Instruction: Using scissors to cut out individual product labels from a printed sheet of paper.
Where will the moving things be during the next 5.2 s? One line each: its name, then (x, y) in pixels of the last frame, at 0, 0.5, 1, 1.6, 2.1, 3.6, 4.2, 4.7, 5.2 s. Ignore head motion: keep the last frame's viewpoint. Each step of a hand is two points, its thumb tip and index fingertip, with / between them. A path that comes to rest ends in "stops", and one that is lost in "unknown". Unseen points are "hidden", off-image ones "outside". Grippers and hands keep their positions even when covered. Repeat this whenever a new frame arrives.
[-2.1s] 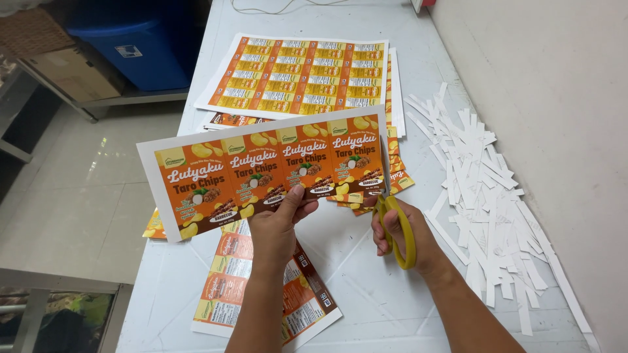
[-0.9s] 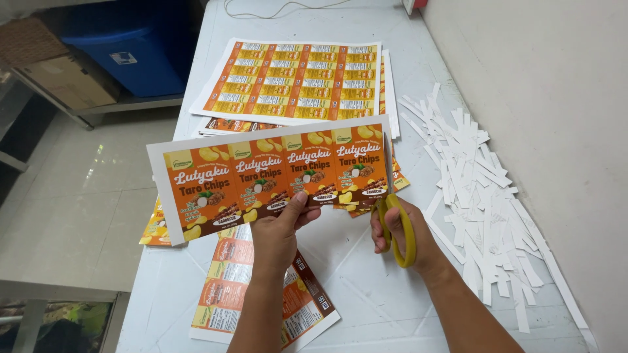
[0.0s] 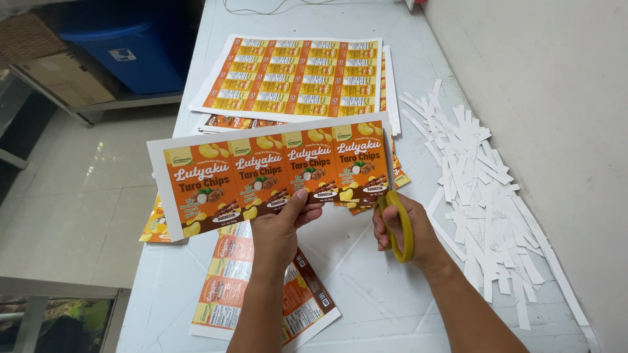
strip of four orange taro chips labels: (275, 175) (279, 171) (281, 178) (281, 178) (283, 177) (285, 174) (288, 131) (243, 93) (262, 107)
yellow-handled scissors: (391, 196) (391, 195) (400, 193) (400, 193) (402, 193) (411, 192) (387, 199) (350, 224) (353, 224)
left hand: (302, 195)/(306, 200) (303, 194)/(307, 202) (309, 196)/(317, 207) (311, 195)/(319, 206) (313, 196)/(321, 207) (290, 196)/(286, 195) (290, 182)/(294, 183) (235, 141)/(243, 135) (253, 147)/(259, 146)
right hand: (387, 201)/(379, 221) (379, 204)/(379, 217) (377, 203)/(382, 214) (380, 203)/(382, 210) (372, 208)/(377, 205) (399, 189)/(386, 188) (377, 200)/(371, 206) (360, 249)/(331, 230) (360, 246)/(334, 229)

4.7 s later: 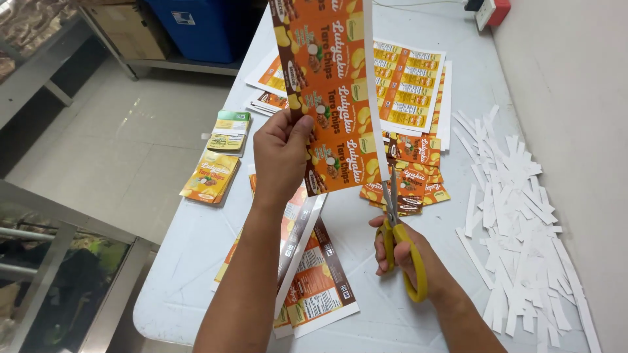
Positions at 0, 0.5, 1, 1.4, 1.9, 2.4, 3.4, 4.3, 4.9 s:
strip of four orange taro chips labels: (329, 74) (344, 91) (346, 95) (345, 95) (345, 96) (344, 94) (343, 92) (349, 100) (361, 114)
left hand: (310, 118)/(316, 115) (324, 127)/(329, 128) (326, 126)/(333, 127) (327, 127)/(333, 126) (327, 126)/(333, 126) (326, 126)/(332, 126) (329, 126)/(335, 126) (331, 135)/(337, 134) (340, 147)/(345, 147)
right hand: (406, 249)/(370, 226) (406, 246)/(373, 225) (405, 244)/(373, 226) (406, 245)/(372, 226) (405, 245)/(373, 226) (401, 245)/(376, 227) (396, 242)/(378, 228) (393, 241)/(379, 228) (403, 234)/(384, 236)

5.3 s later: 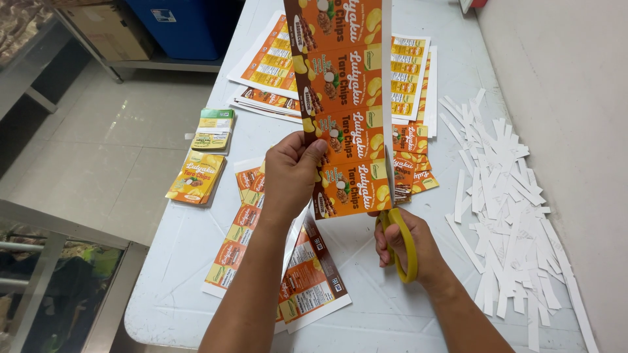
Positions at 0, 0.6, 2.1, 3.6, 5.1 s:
strip of four orange taro chips labels: (342, 106) (343, 105) (336, 123) (347, 135) (352, 144)
left hand: (322, 140)/(327, 140) (323, 139)/(329, 139) (331, 145)/(328, 150) (339, 155)/(335, 161) (344, 165)/(343, 172)
right hand: (387, 220)/(374, 228) (383, 224)/(379, 230) (374, 232)/(381, 235) (373, 234)/(376, 234) (376, 223)/(377, 220)

